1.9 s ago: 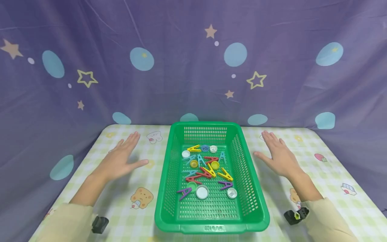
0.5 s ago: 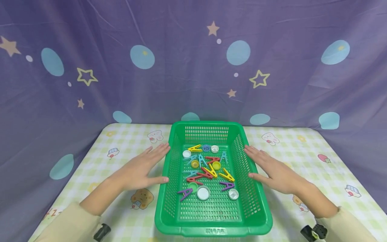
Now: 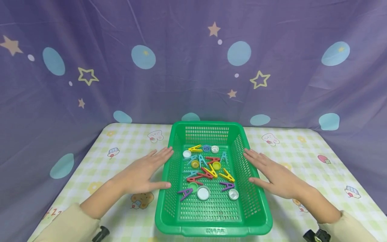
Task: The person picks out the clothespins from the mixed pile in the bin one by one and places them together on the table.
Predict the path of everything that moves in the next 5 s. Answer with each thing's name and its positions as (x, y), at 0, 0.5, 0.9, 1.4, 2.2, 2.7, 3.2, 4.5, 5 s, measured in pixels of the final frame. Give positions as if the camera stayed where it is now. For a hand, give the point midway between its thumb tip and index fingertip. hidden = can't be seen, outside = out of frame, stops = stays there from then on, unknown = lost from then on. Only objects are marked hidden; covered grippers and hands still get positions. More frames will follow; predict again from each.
green plastic basket: (211, 177) (211, 177) (211, 177) (212, 176) (233, 170) (239, 168) stops

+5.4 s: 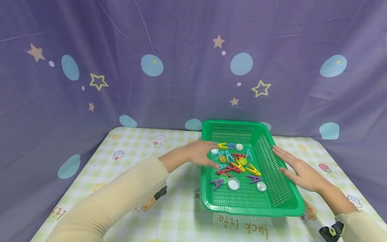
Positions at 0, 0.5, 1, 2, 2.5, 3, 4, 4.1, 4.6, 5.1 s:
purple clothespin: (217, 183) (217, 183) (217, 183) hidden hidden hidden (239, 200) (239, 199) (237, 188) (231, 176)
left hand: (215, 157) (223, 162) (222, 174) unknown

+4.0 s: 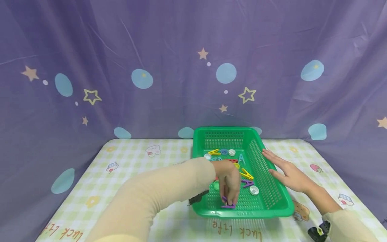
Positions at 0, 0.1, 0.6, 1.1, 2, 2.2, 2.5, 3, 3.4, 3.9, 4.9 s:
purple clothespin: (229, 204) (228, 202) (226, 191) (220, 180) (197, 160) (193, 156) (188, 151) (186, 154) (184, 157) (184, 158) (183, 160)
left hand: (228, 206) (228, 204) (225, 190) (218, 179) (195, 158) (191, 155) (185, 149) (182, 152) (180, 155) (181, 156) (179, 159)

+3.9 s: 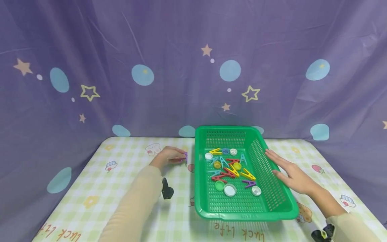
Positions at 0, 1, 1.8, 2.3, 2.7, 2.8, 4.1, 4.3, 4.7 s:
left hand: (181, 155) (179, 158) (179, 158) (179, 159) (179, 158) (178, 156) (218, 134) (227, 140) (240, 152)

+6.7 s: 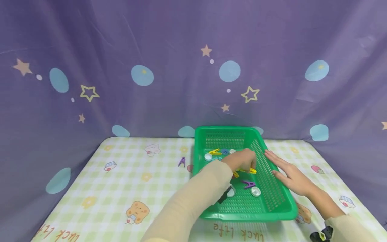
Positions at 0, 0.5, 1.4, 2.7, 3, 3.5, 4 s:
yellow clothespin: (250, 171) (245, 163) (222, 151) (178, 150) (174, 154) (174, 158) (174, 159)
left hand: (247, 172) (240, 164) (218, 152) (174, 149) (170, 152) (170, 157) (169, 157)

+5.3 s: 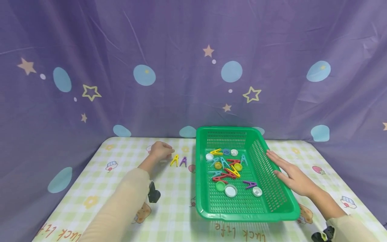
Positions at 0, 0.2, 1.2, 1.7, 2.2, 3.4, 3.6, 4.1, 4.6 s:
left hand: (168, 150) (172, 145) (223, 132) (244, 151) (253, 173) (250, 188) (249, 189) (246, 190) (247, 178)

